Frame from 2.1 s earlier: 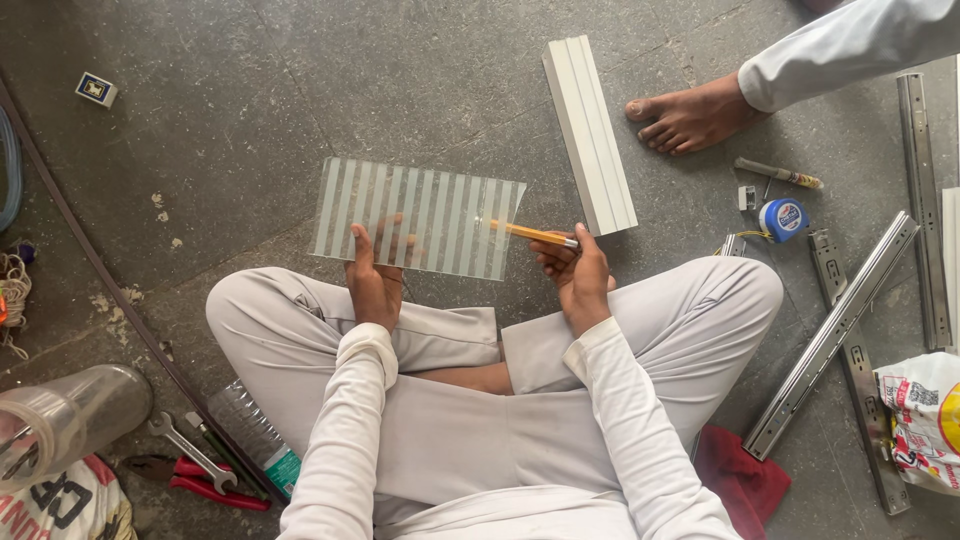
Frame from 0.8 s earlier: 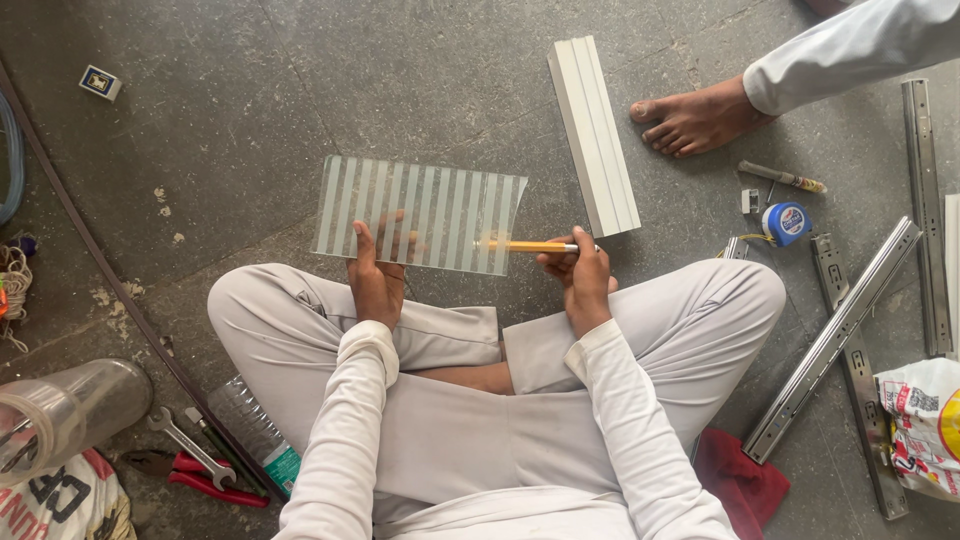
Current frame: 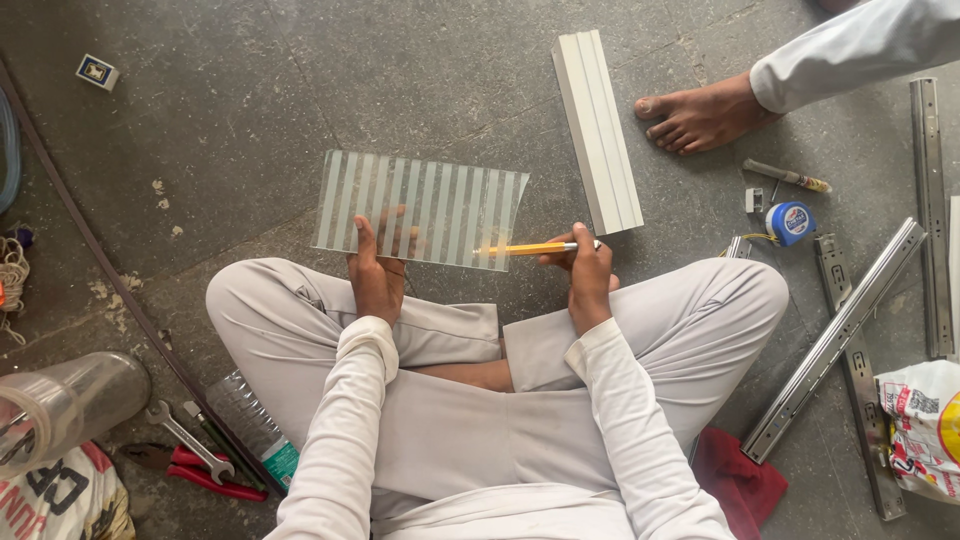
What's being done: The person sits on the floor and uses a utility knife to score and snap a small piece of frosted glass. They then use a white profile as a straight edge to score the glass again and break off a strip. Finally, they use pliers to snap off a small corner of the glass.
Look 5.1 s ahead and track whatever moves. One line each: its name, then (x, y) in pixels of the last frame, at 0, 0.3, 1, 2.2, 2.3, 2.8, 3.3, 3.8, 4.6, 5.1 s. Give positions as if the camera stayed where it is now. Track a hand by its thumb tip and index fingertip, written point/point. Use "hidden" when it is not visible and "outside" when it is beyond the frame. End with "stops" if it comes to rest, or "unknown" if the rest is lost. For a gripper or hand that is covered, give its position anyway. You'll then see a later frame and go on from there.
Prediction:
striped frosted glass pane: (422, 210) (413, 211) (400, 210) (355, 210) (350, 211) (414, 227) (444, 243) (511, 250) (534, 270) (541, 269)
orange pen-style glass cutter: (535, 247) (530, 247) (524, 248) (490, 240) (487, 237) (529, 219) (614, 231) stops
left hand: (356, 220)/(386, 207) (348, 221)/(377, 206) (336, 220)/(367, 206) (285, 215)/(314, 200) (280, 216)/(310, 196) (335, 237)/(378, 225) (359, 239)/(395, 227) (420, 241)/(454, 237) (451, 246)/(478, 249) (465, 238)/(479, 233)
right hand: (580, 224)/(553, 241) (573, 226)/(547, 242) (564, 229)/(540, 243) (514, 222)/(495, 235) (509, 221)/(486, 233) (601, 236)/(547, 240) (576, 257)/(541, 249) (627, 270)/(604, 287) (642, 315)/(630, 338) (639, 321)/(628, 347)

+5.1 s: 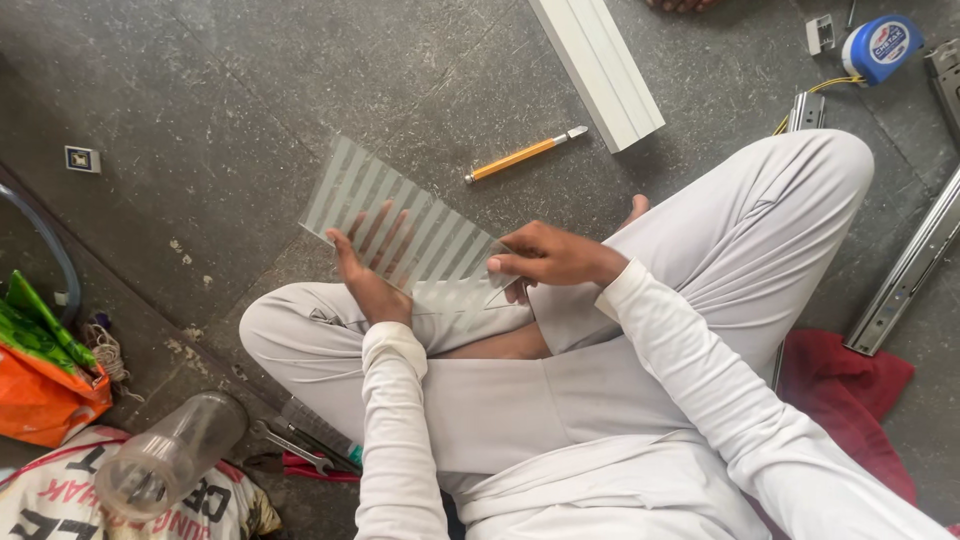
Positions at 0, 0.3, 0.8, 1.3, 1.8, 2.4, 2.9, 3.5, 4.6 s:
striped frosted glass pane: (405, 240) (411, 241) (411, 213) (418, 187) (429, 154) (406, 166) (410, 162) (417, 209) (406, 218)
left hand: (329, 235)/(361, 217) (335, 234)/(363, 222) (340, 205)/(366, 198) (326, 179)/(366, 168) (329, 143)/(361, 131) (287, 183)/(313, 153) (329, 218)/(337, 188) (315, 259)/(326, 221) (304, 259)/(321, 223)
right hand: (490, 265)/(502, 286) (493, 269)/(498, 285) (495, 242)/(483, 257) (505, 212)/(493, 229) (529, 193)/(510, 210) (520, 204)/(516, 173) (536, 230)/(579, 117) (530, 237)/(506, 225) (501, 255)/(506, 264)

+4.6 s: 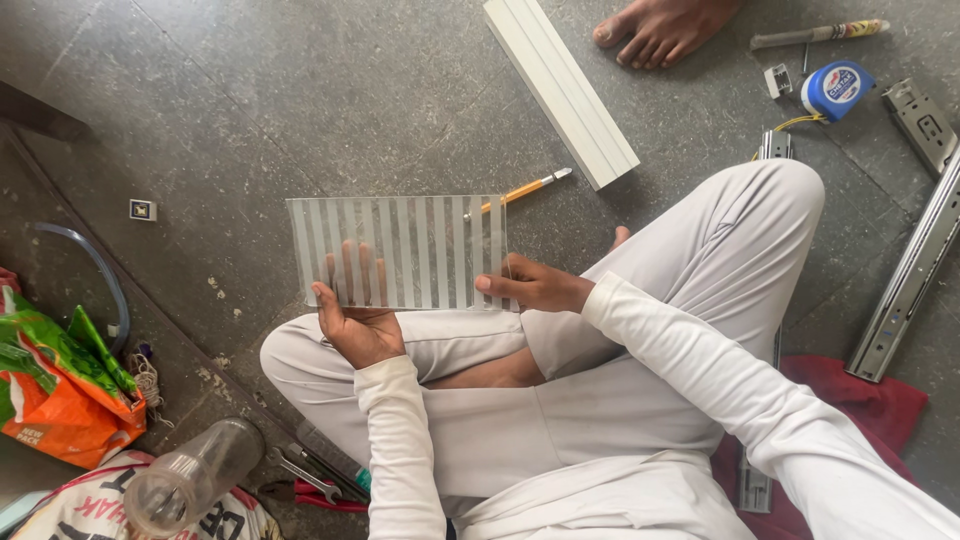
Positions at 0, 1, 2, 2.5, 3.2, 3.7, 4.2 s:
striped frosted glass pane: (401, 252) (400, 249) (395, 245) (405, 236) (406, 231) (403, 237) (401, 241)
left hand: (314, 286)/(330, 258) (325, 304)/(331, 273) (330, 316)/(338, 281) (339, 310)/(347, 276) (342, 303)/(350, 271) (348, 309)/(356, 278) (330, 293)/(341, 262)
right hand: (482, 282)/(492, 292) (501, 252)/(516, 281) (488, 261)/(492, 268) (502, 232)/(515, 272) (499, 229)/(522, 261) (502, 232)/(522, 259) (488, 224)/(506, 258)

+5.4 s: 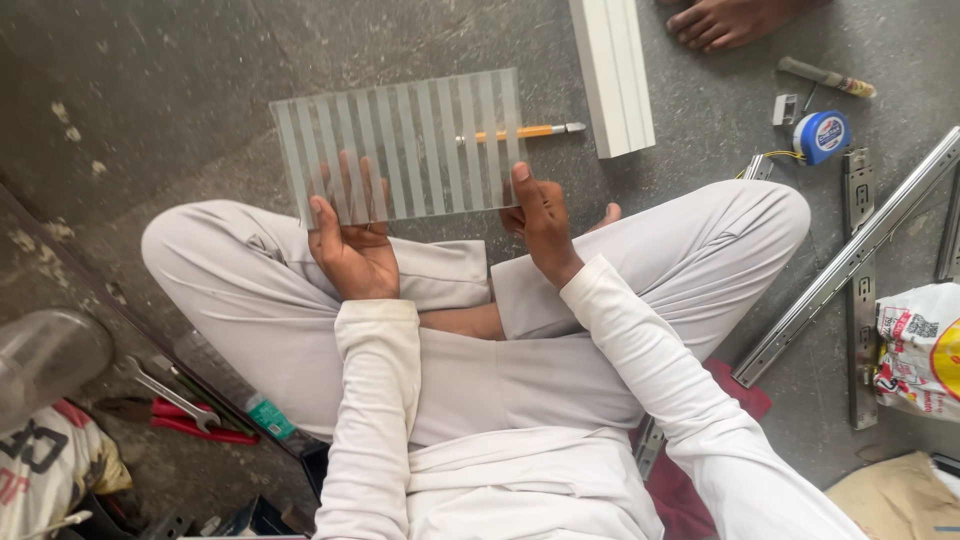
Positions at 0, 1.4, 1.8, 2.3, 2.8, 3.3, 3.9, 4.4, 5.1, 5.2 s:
striped frosted glass pane: (402, 148) (386, 159) (385, 163) (381, 163) (381, 164) (376, 164) (371, 165) (280, 170) (368, 220) (358, 212)
left hand: (313, 201)/(323, 166) (302, 206)/(314, 175) (296, 206)/(313, 175) (293, 206)/(310, 175) (295, 207)/(314, 180) (292, 207)/(309, 179) (287, 211)/(305, 181) (198, 238)/(226, 201) (203, 193)/(274, 171) (208, 191)/(264, 145)
right hand: (527, 170)/(532, 219) (506, 178)/(523, 230) (498, 190)/(520, 237) (492, 192)/(516, 238) (489, 195)/(510, 240) (488, 190)/(509, 233) (488, 186)/(507, 232) (470, 244)/(437, 282) (434, 248)/(416, 240) (423, 247)/(408, 234)

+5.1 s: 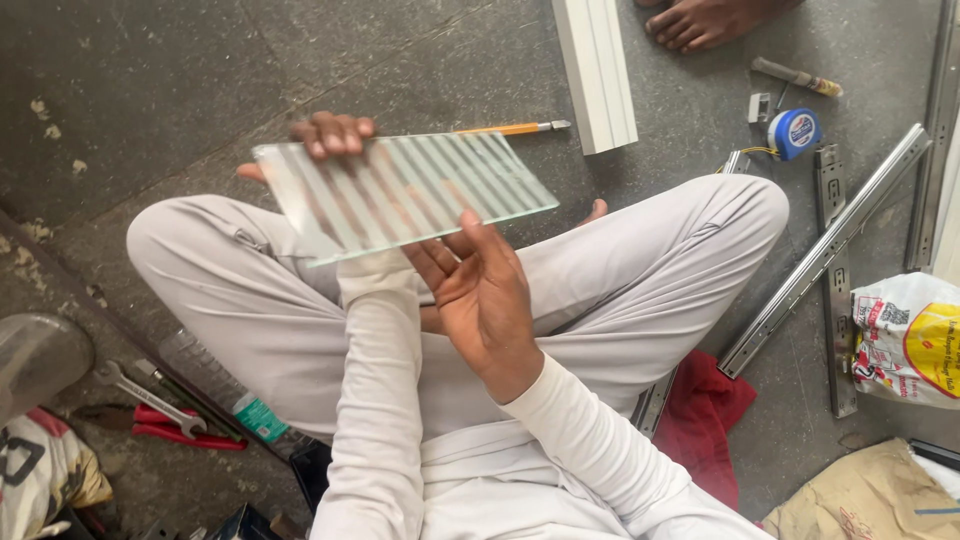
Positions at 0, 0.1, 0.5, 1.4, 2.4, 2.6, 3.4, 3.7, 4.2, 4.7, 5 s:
striped frosted glass pane: (402, 192) (393, 184) (393, 145) (301, 94) (362, 119) (370, 130) (371, 133) (366, 133) stops
orange pen-style glass cutter: (510, 129) (510, 129) (510, 129) (510, 129) (519, 107) (517, 107) (520, 111) (514, 118) (507, 127) stops
left hand: (231, 168)/(308, 142) (237, 164)/(298, 115) (290, 210)/(311, 159) (212, 173)/(230, 131) (257, 157)/(294, 130) stops
right hand: (473, 218)/(451, 212) (461, 217)/(443, 206) (434, 195)/(422, 163) (535, 138)/(539, 82) (597, 92)/(570, 96) (591, 98)/(564, 101) (591, 87)/(564, 94) (577, 94)/(553, 102) (564, 101)/(541, 112) stops

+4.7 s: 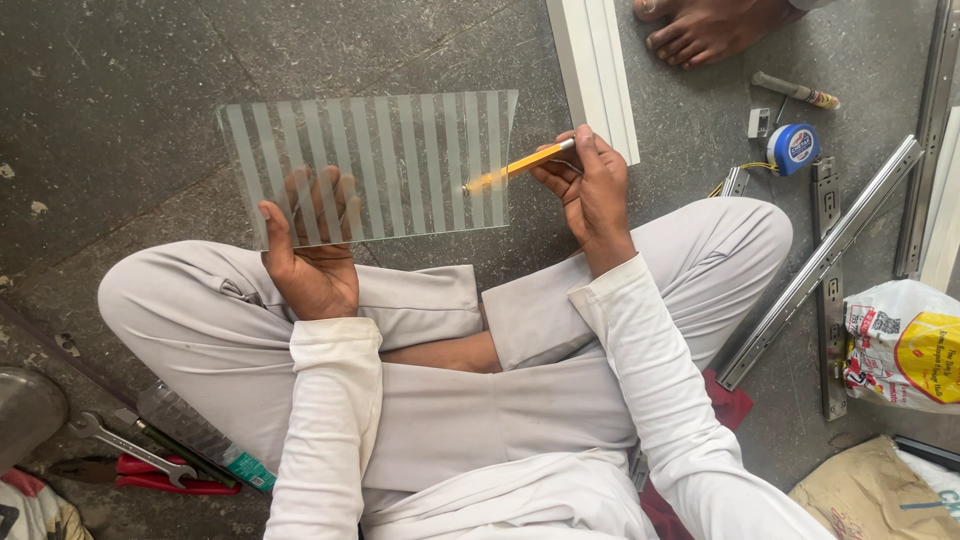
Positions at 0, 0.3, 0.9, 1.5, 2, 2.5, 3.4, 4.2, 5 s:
striped frosted glass pane: (370, 168) (369, 168) (364, 168) (363, 172) (363, 169) (360, 169) (354, 166) (321, 165) (295, 163)
orange pen-style glass cutter: (523, 164) (525, 164) (519, 170) (520, 174) (518, 171) (516, 172) (513, 172) (514, 171) (523, 184)
left hand: (261, 209)/(297, 177) (260, 209)/(296, 177) (254, 211)/(289, 178) (250, 215)/(287, 182) (251, 214)/(287, 181) (248, 214)/(284, 181) (241, 214)/(276, 180) (231, 215)/(259, 178) (223, 212)/(242, 176)

